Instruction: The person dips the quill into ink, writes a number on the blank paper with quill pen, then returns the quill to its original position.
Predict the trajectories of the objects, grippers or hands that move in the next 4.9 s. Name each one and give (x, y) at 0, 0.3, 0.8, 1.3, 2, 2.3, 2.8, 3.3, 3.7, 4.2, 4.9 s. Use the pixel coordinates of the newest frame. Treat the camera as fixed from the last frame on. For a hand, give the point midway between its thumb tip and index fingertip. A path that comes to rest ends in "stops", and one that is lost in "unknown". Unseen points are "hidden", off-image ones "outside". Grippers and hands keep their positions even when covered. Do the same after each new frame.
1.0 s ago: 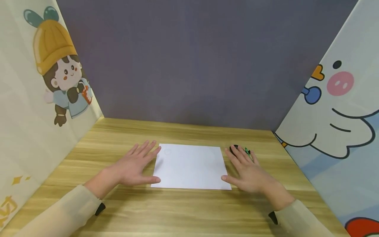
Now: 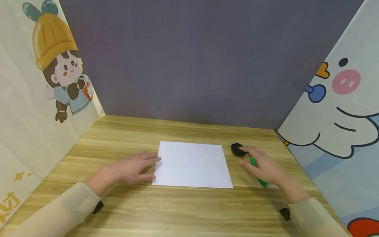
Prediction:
green feather quill pen: (256, 167) (256, 167) (256, 167) (256, 167) (257, 164) (257, 164) (258, 164) (257, 162) (259, 166) (266, 157) (274, 144)
right hand: (243, 156) (256, 154) (261, 157) (258, 156) (254, 158) (255, 159) (255, 159) (255, 159) (258, 160) (260, 155) (264, 149)

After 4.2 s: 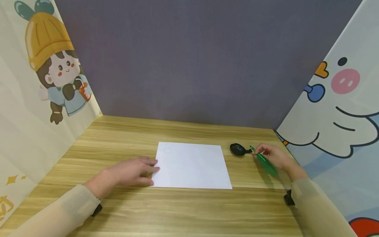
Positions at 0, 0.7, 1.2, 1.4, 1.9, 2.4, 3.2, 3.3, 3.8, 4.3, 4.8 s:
green feather quill pen: (264, 161) (273, 148) (276, 145) (275, 145) (272, 146) (270, 145) (265, 146) (264, 147) (263, 147) (263, 147) (257, 143)
right hand: (259, 156) (262, 149) (264, 146) (263, 147) (263, 145) (261, 144) (255, 148) (254, 149) (253, 149) (254, 148) (245, 142)

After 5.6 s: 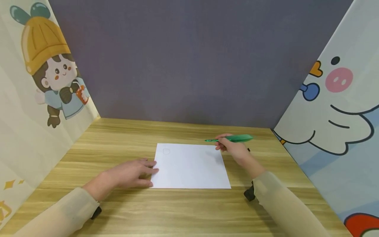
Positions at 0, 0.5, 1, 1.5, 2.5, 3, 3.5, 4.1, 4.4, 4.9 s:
green feather quill pen: (229, 139) (216, 137) (204, 137) (196, 138) stops
right hand: (219, 139) (206, 138) (194, 138) (186, 140) (186, 141) stops

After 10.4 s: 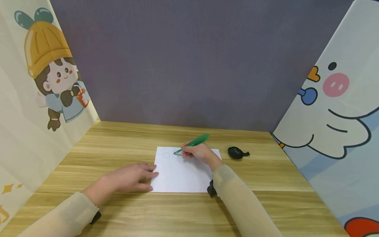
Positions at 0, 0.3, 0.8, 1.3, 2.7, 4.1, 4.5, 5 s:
green feather quill pen: (192, 144) (192, 144) (196, 141) (212, 143) (247, 150) (245, 152) (248, 155) (253, 158)
right hand: (183, 149) (183, 150) (187, 147) (202, 147) (236, 151) (244, 147) (245, 147) (252, 149)

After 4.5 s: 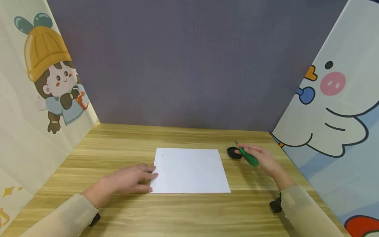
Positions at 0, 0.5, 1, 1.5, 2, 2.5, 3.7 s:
green feather quill pen: (246, 155) (252, 158) (253, 158) (254, 163) (252, 167) (253, 170) (253, 171)
right hand: (244, 147) (250, 149) (254, 152) (255, 156) (254, 162) (254, 166) (254, 167)

